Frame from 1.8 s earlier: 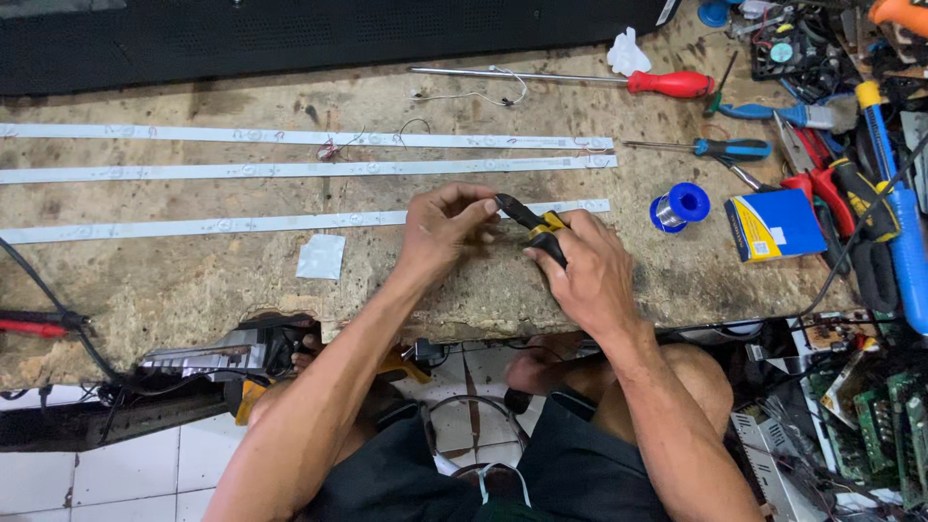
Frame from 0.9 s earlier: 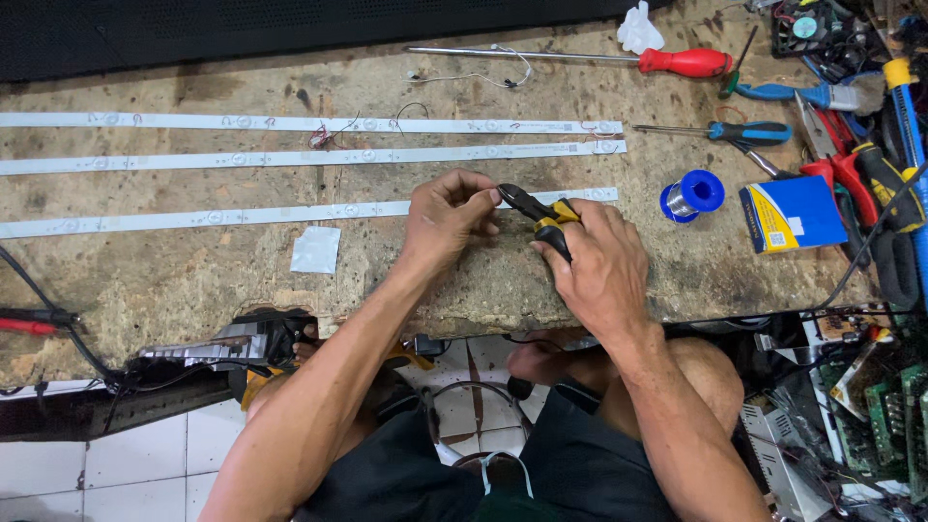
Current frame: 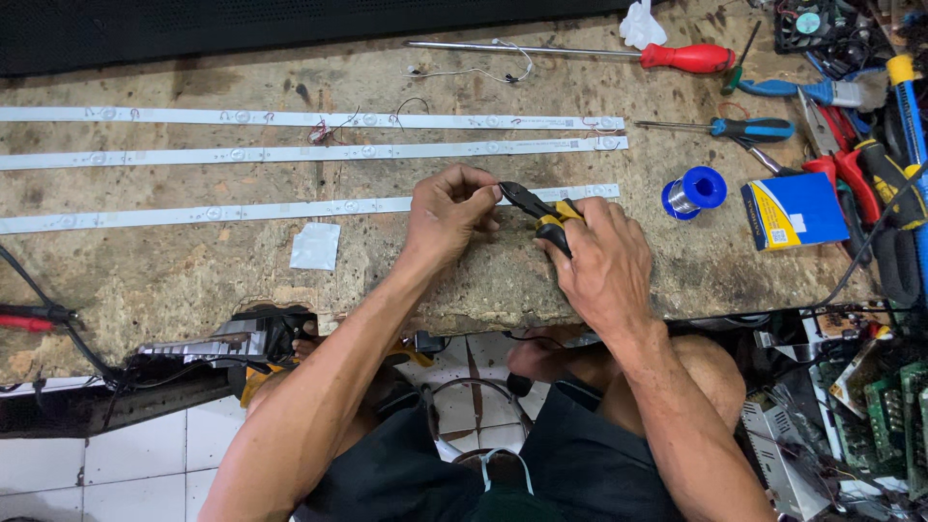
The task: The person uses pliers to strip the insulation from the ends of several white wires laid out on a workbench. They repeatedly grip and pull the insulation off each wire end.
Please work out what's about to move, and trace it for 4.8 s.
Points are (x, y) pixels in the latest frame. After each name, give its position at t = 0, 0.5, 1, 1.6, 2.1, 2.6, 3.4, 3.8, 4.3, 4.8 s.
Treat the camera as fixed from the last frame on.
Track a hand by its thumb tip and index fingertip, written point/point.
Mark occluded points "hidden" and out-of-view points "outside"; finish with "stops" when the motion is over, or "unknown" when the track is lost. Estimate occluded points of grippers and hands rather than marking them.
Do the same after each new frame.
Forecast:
yellow and black cutting pliers: (547, 216) (546, 214) (546, 216) (543, 217) (546, 216) (587, 196) (606, 219) stops
red-handled long-nose pliers: (832, 160) (832, 160) (832, 160) (832, 160) (832, 160) (832, 160) (832, 160) (832, 160) (832, 160) (821, 137)
left hand: (500, 190)/(496, 184) (501, 187)/(496, 180) (499, 187)/(496, 181) (498, 188)/(497, 184) (492, 191)/(498, 183) (494, 189)/(495, 179) (503, 182)/(495, 179) (497, 179)/(493, 176) (490, 174)/(484, 175) (489, 175)/(486, 171)
right hand: (539, 242)/(569, 248) (540, 240)/(566, 246) (540, 242)/(571, 244) (537, 238)/(563, 251) (541, 237)/(564, 239) (568, 221)/(587, 225) (617, 223)/(626, 226) (804, 132)/(799, 128) (855, 203)/(856, 198) (853, 167)/(858, 164)

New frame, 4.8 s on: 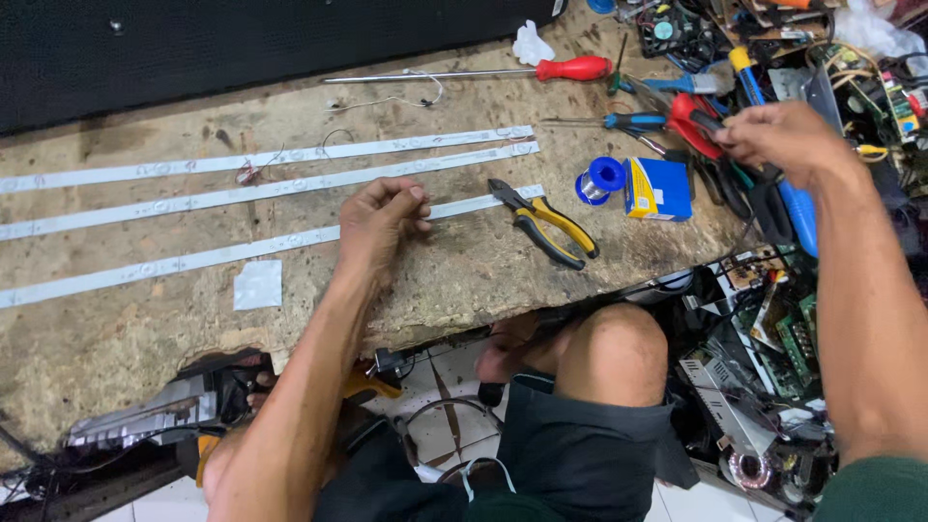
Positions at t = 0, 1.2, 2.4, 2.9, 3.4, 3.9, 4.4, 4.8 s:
small bare metal pliers: hidden hidden (710, 141) (427, 207) (435, 205) (455, 210) (448, 213) (447, 215)
red-handled long-nose pliers: (690, 119) (658, 132) stops
left hand: (422, 190)/(418, 187) (424, 192)/(416, 186) (419, 185)/(410, 183) (411, 181)/(408, 180) (396, 176)/(395, 177) (403, 179)/(400, 178) stops
right hand: (721, 140)/(724, 137) (707, 163)/(702, 145) (720, 171)/(712, 153) (438, 215)/(436, 209) (437, 224)/(443, 227) (446, 229)/(459, 226) (448, 226)/(452, 229) (449, 229)/(459, 237)

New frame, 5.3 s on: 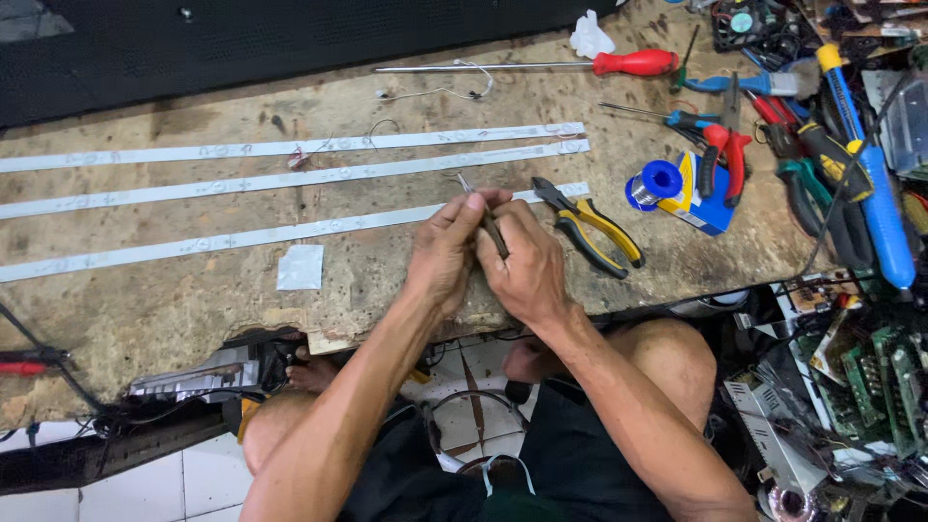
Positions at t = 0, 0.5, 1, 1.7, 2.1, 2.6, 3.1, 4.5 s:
yellow and black cutting pliers: (577, 219) (575, 210) (500, 208) stops
short white wire: (461, 180) (442, 168) (443, 170) (448, 174) stops
small bare metal pliers: (490, 225) (454, 230) (457, 231) (459, 233) stops
left hand: (479, 197)/(495, 190) (444, 189)/(445, 159) (439, 188)/(443, 162) (448, 190)/(452, 164) stops
right hand: (476, 227)/(493, 238) (564, 229)/(595, 234) (494, 228)/(509, 236) (499, 232)/(513, 238) (508, 237)/(514, 248) (506, 238)/(515, 255) (509, 239)/(516, 255) (505, 231)/(508, 247)

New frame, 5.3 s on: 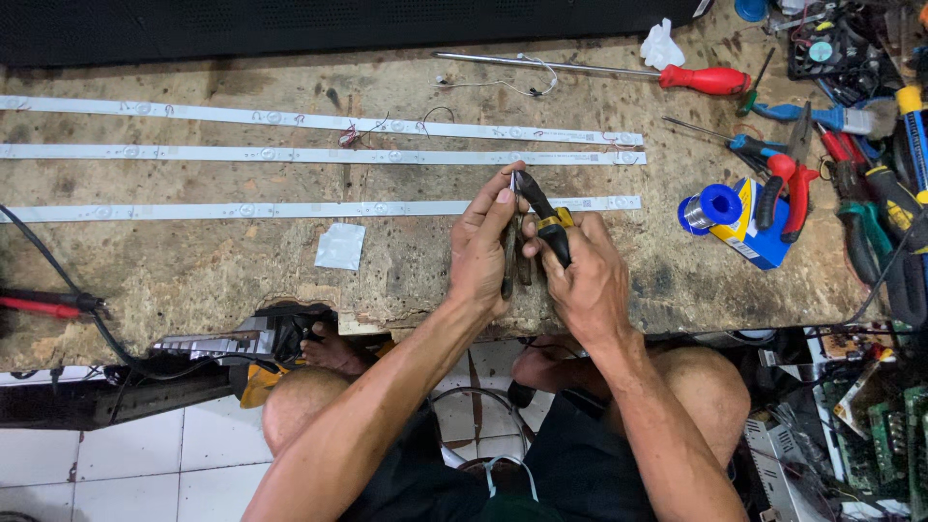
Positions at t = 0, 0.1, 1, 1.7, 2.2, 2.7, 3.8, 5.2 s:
yellow and black cutting pliers: (552, 222) (552, 221) (611, 201) (576, 224) (581, 186) (559, 155) (548, 159) (636, 224)
short white wire: (513, 175) (513, 175) (479, 158) (507, 176) (522, 190) (525, 195) (520, 208) hidden
small bare metal pliers: (515, 241) (514, 240) (488, 224) (504, 239) (511, 255) (513, 258) (505, 269) (489, 245)
left hand: (509, 193)/(517, 167) (509, 192)/(517, 166) (477, 180)/(480, 147) (503, 194)/(508, 171) (520, 206)/(521, 180) (516, 207)/(522, 184) (520, 213)/(519, 191) (491, 181)/(494, 174)
right hand: (553, 246)/(556, 264) (557, 239)/(552, 253) (581, 228)/(585, 240) (560, 246)/(568, 249) (542, 222)/(544, 219) (527, 191)/(530, 190) (523, 194)/(526, 184) (627, 255)/(655, 253)

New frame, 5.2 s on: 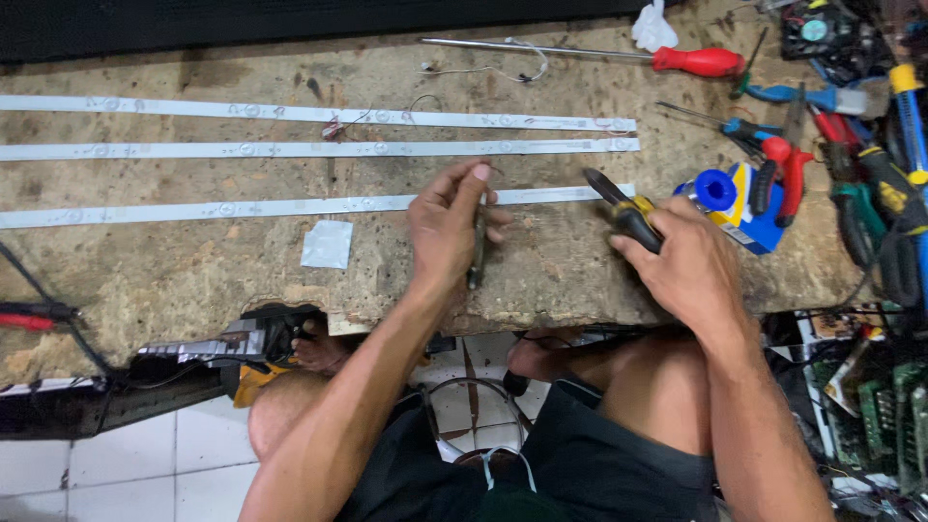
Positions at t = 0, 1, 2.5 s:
yellow and black cutting pliers: (631, 212) (734, 248) (734, 248)
small bare metal pliers: (480, 236) (443, 211) (455, 176)
blue solder spool: (708, 193) (560, 231) (547, 168)
left hand: (480, 170)/(484, 163) (450, 134)/(459, 138) (507, 205)/(509, 208)
right hand: (621, 242)/(648, 239) (545, 245)/(542, 206) (546, 195)/(540, 142)

